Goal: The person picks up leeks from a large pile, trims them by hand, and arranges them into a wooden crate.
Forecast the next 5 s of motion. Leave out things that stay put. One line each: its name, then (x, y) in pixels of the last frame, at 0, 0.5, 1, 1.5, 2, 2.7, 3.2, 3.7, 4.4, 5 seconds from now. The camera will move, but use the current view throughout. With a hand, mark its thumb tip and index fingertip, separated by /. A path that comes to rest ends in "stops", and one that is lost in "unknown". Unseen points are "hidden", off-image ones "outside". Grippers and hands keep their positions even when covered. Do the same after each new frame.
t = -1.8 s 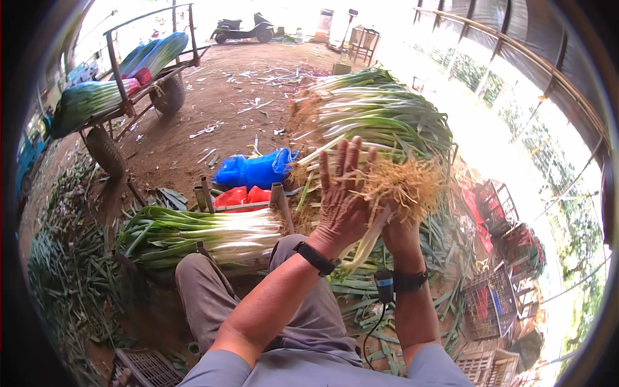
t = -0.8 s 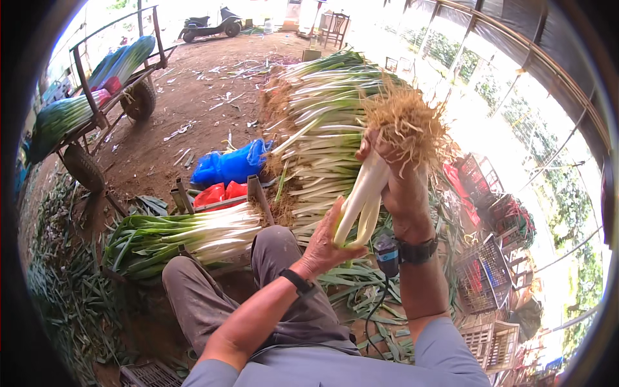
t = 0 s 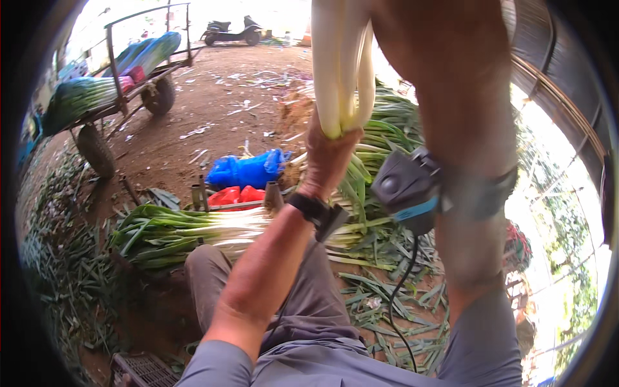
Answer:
bunch of leeks with roots: (340, 111) (91, 86) (191, 209) (208, 227) (218, 224) (208, 227) stops
left hand: (359, 127)/(341, 102) (94, 92)/(88, 78) (182, 203)/(186, 195) (224, 219)/(215, 214) (227, 220)/(216, 219) (213, 225)/(201, 219) (216, 232)/(203, 226) (221, 245)/(212, 221) (229, 236)/(213, 220) (217, 240)/(201, 225)
right hand: outside (228, 11)/(212, 6) (253, 187)/(247, 186) (279, 216)/(275, 216) (237, 215)/(240, 206) (237, 223)/(240, 220) (242, 225)/(244, 224) (245, 225)/(246, 228) (254, 226)/(255, 223) (252, 192)/(253, 195)

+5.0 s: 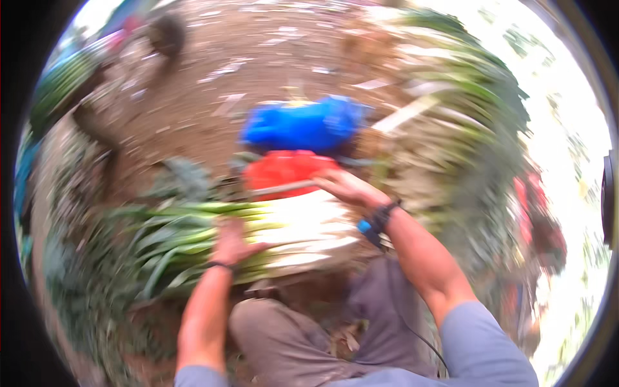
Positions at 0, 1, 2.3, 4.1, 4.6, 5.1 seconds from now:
long leek with roots: hidden (433, 215) (524, 215) (253, 203) (262, 203) (256, 205)
left hand: (272, 244)/(246, 217) (254, 246)/(238, 217) (285, 234)/(259, 207) (283, 239)/(260, 215) (275, 221)/(259, 209) (279, 238)/(256, 211)
right hand: (328, 183)/(325, 180) (420, 213)/(419, 216) (518, 203)/(526, 190) (303, 206)/(303, 194) (303, 210)/(305, 204) (306, 212)/(308, 211)

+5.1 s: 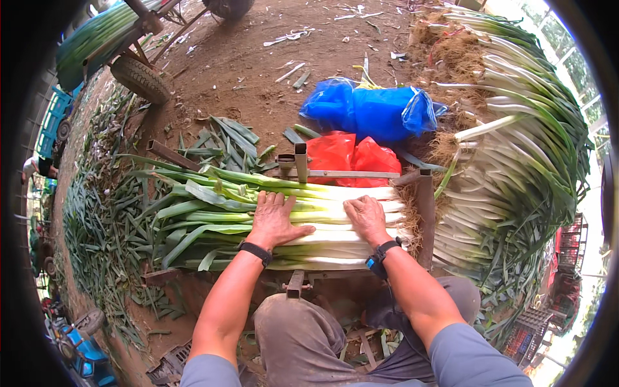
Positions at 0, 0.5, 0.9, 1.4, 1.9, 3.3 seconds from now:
long leek with roots: hidden hidden (494, 229) (494, 229) (494, 219) (578, 158)
left hand: (315, 229)/(295, 195) (307, 233)/(290, 194) (305, 231)/(292, 191) (296, 231)/(286, 191) (296, 229)/(289, 190) (318, 221)/(299, 185)
right hand: (348, 205)/(350, 203) (375, 181)/(370, 183) (472, 233)/(466, 233) (457, 217)/(450, 219) (467, 213)/(459, 211) unknown

